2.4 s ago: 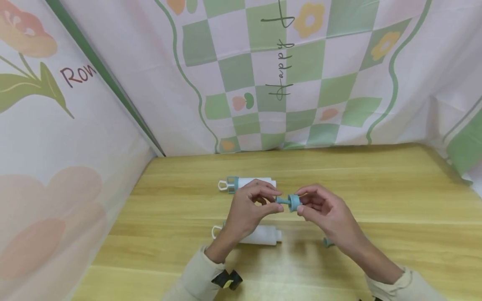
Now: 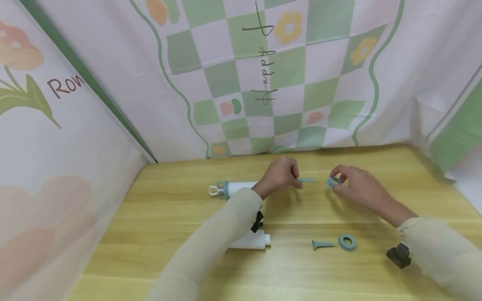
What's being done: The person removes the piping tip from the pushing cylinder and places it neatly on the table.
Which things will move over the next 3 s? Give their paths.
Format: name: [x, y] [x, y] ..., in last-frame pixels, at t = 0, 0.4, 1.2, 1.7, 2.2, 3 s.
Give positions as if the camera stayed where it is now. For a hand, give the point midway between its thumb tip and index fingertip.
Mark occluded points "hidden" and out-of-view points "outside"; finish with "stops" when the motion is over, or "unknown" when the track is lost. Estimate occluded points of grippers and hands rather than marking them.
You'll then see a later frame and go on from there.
teal piping tip: [305, 181] [304, 184] [307, 191] stops
teal coupler ring: [334, 182] [331, 186] [328, 190] stops
left hand: [309, 183] [309, 187] [312, 193] [314, 193] [313, 192] [299, 179]

